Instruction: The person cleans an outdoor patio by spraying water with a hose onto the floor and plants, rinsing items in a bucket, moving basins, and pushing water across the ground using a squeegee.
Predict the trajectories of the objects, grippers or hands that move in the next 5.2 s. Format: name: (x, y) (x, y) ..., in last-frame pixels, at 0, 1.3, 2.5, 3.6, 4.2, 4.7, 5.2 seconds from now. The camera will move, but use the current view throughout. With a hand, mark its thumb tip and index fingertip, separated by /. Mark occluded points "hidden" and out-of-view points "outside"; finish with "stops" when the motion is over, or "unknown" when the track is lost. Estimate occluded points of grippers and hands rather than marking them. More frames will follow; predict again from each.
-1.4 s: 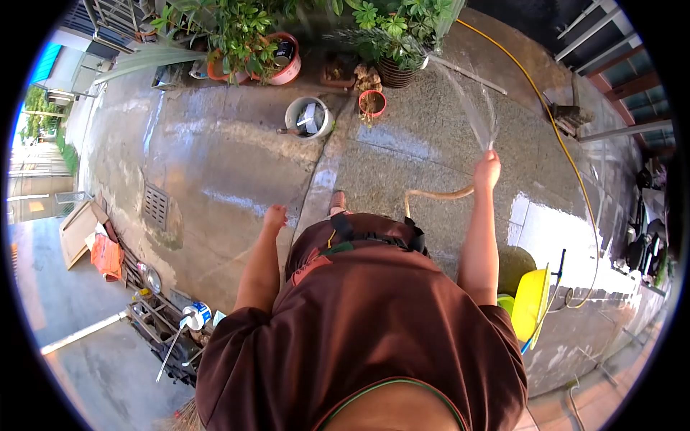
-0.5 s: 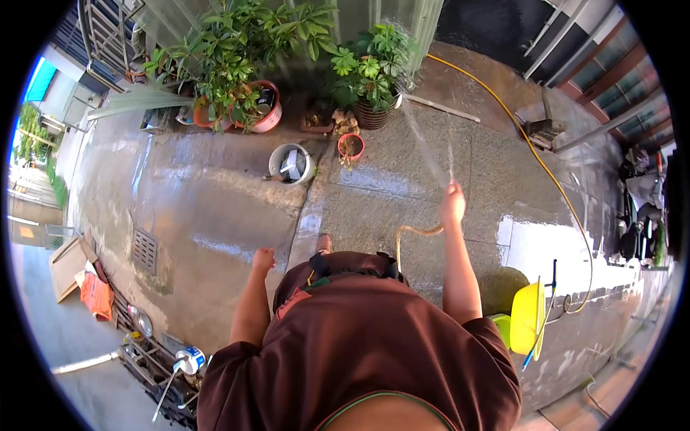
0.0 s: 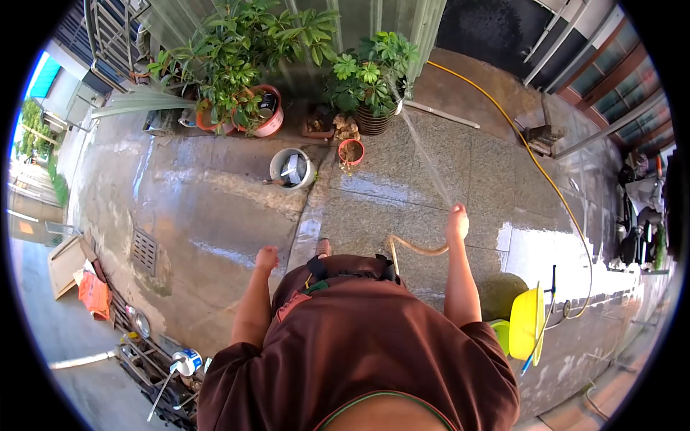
yellow garden hose: (418, 250) (398, 237) (389, 221) (335, 202) (331, 199) (333, 208) (325, 211)
small wooden-handled hoe: (278, 182) (278, 182) (278, 182) (277, 177) (274, 161) (278, 178) (287, 188)
left hand: (277, 247)/(277, 252) (277, 250)/(278, 259) (268, 237)/(267, 242) (272, 184)/(268, 181) (263, 157)/(262, 163) (261, 189)/(266, 192) (275, 204)/(285, 204)
right hand: (456, 205)/(457, 204) (414, 175)/(417, 164) (424, 169)/(420, 165) (371, 175)/(373, 177) (366, 177)/(366, 180) (369, 186)/(369, 189) (356, 190)/(356, 191)

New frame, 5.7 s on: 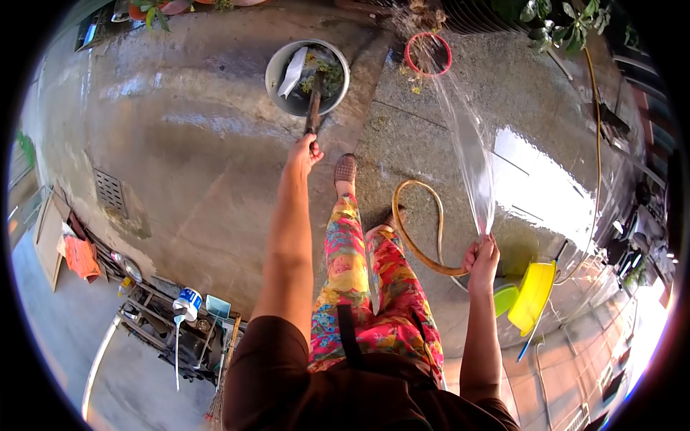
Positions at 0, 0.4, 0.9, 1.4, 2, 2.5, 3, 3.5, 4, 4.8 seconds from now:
yellow garden hose: (420, 255) (428, 258) (415, 250) (412, 249) (428, 272) (408, 231) (456, 216) (454, 212) (498, 256) (558, 328)
small wooden-handled hoe: (314, 110) (316, 128) (314, 135) (308, 139) (305, 151) (296, 132) (295, 111) (291, 132) (271, 109) (359, 140)
left hand: (315, 133)/(312, 140) (321, 177)/(317, 180) (336, 180)/(332, 183) (330, 175)/(327, 178) (323, 195)/(317, 202) (312, 186)/(307, 190) (306, 171)/(298, 177) (287, 180)/(280, 183) (283, 182)/(278, 191) (286, 232)/(272, 233)
right hand: (486, 237)/(478, 226) (491, 241)/(482, 237) (477, 227)/(467, 219) (472, 224)/(463, 220) (463, 228)/(462, 217) (415, 166)/(420, 166) (404, 150)/(410, 153) (403, 147)/(408, 152) (439, 162)/(440, 161) (625, 278)/(621, 261)

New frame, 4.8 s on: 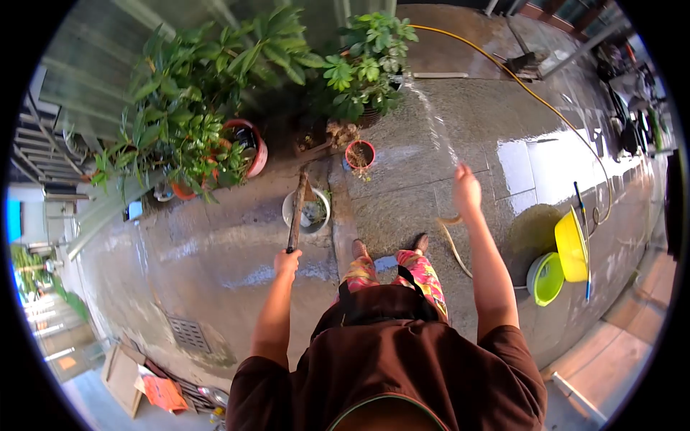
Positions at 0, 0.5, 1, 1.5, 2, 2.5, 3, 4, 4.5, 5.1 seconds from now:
yellow garden hose: (446, 228) (497, 208) (514, 186) (526, 169) (556, 157) (562, 115) (569, 111) (600, 87) (600, 98) (592, 100)
small wooden-handled hoe: (298, 211) (362, 191) (407, 175) (429, 130) (463, 82) (475, 50) (481, 35) (517, 10) (546, 29) (543, 25)
left hand: (300, 253)/(297, 256) (358, 234)/(351, 236) (402, 208)/(395, 215) (419, 156)/(414, 159) (451, 96)/(445, 96) (471, 60)/(467, 59) (480, 42)/(479, 41) (504, 5)/(503, 1) (536, 21)/(535, 18) (535, 20)/(531, 17)
right hand: (458, 169)/(462, 164) (527, 144)/(523, 140) (508, 127)/(501, 115) (553, 130)/(550, 135) (586, 134)/(583, 142) (577, 88)/(574, 95) (561, 72)/(560, 80) (562, 49)/(562, 54) (568, 61)/(567, 67) (578, 80)/(577, 85)

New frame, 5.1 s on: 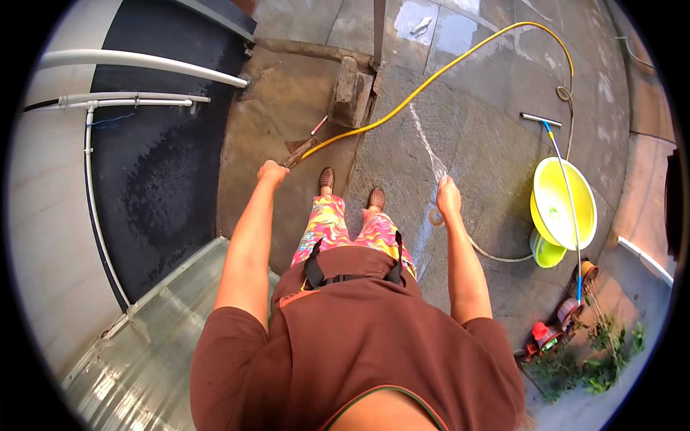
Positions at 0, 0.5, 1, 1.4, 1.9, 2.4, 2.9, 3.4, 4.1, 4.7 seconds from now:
yellow garden hose: (485, 254) (448, 185) (439, 154) (431, 144) (430, 145) (430, 148) (450, 161) (493, 207) (480, 265) (557, 200)
small wooden-handled hoe: (300, 152) (299, 85) (329, 45) (355, 49) (358, 57) (355, 57) (354, 60) (354, 60) hidden hidden
left hand: (287, 172)/(279, 174) (294, 94)/(293, 98) (320, 50)/(317, 48) (348, 46)/(343, 43) (349, 51)/(342, 42) (344, 49)/(335, 52) (364, 101)/(363, 100) (444, 111)/(445, 111) (429, 77)/(422, 82) (471, 29)/(463, 31)
right hand: (444, 178)/(447, 178) (415, 160)/(421, 163) (406, 153)/(412, 156) (401, 151)/(407, 153) (400, 154)/(407, 155) (402, 156)/(407, 158) (390, 151)/(397, 152) (452, 160)/(457, 161) (523, 287)/(516, 287) (562, 142)/(556, 145)

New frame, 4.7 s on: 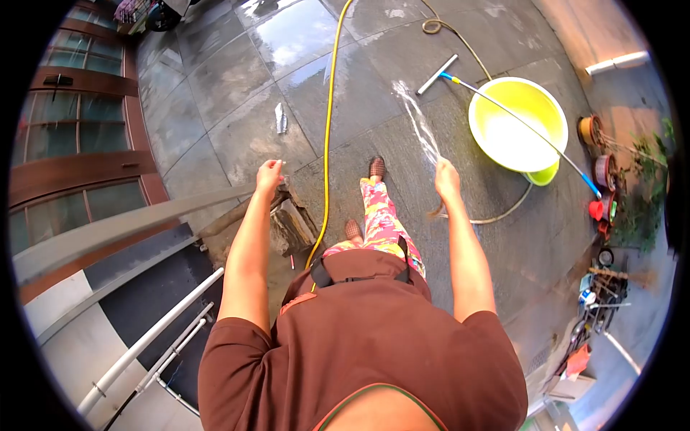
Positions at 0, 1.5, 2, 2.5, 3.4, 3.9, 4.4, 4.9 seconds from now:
yellow garden hose: (474, 222) (421, 169) (413, 162) (426, 173) (464, 258) (530, 267) (550, 273) (544, 264)
crumpled clear plastic scrap: (280, 117) (278, 119) (320, 116) (325, 95) (315, 164) (467, 165) (540, 180) (531, 163)
long squeegee with blue grip: (523, 122) (523, 122) (523, 122) (523, 122) (523, 122) (523, 122) (523, 122) (521, 147)
left hand: (280, 160)/(280, 164) (288, 118)/(284, 119) (318, 101)/(315, 97) (321, 82)/(321, 80) (338, 172)/(337, 164) (519, 188)/(517, 184) (572, 184)/(564, 172) (561, 157)/(553, 161)
right hand: (441, 160)/(440, 162) (347, 117)/(349, 123) (336, 104)/(340, 105) (446, 91)/(445, 97) (557, 278)/(551, 277) (616, 291)/(612, 289) (630, 262)/(626, 260) (616, 221)/(612, 221)

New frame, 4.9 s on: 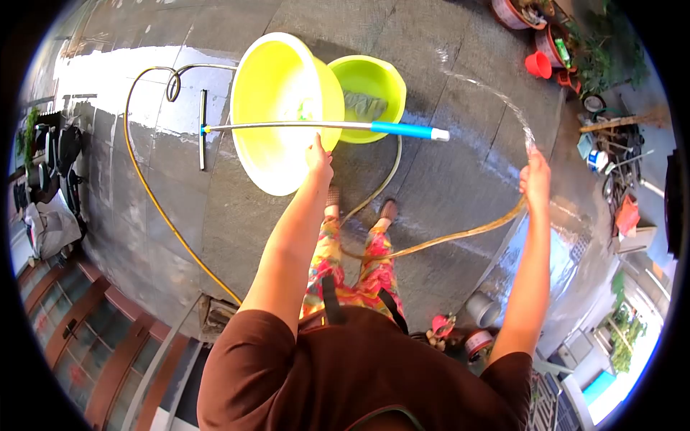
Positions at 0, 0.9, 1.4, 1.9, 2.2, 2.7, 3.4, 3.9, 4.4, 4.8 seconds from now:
yellow garden hose: (453, 237) (421, 223) (379, 230) (305, 244) (265, 245) stops
long squeegee with blue grip: (313, 125) (224, 191) (223, 267) (240, 324) (243, 352) (231, 354) (257, 189) (416, 95) (405, 107) (390, 115)
large yellow plastic basin: (286, 113) (286, 113) (286, 113) (286, 113) (286, 113) (286, 113) (286, 113) (286, 113) (284, 112) (260, 138)
left hand: (315, 133)/(318, 143) (244, 239)/(245, 248) (244, 371)/(250, 364) (255, 388)/(258, 390) (262, 410)/(263, 412) (246, 411)/(247, 411) (268, 301)/(280, 295) (300, 199)/(311, 198) (301, 164)/(307, 160) (210, 175)/(210, 174)
right hand: (534, 151)/(526, 150) (457, 215)/(449, 190) (325, 300)/(328, 277) (239, 297)/(244, 297) (164, 318)/(172, 311) (240, 366)/(239, 354) (321, 368)/(308, 347) (449, 273)/(454, 237) (420, 224)/(425, 193) (424, 220)/(426, 189)

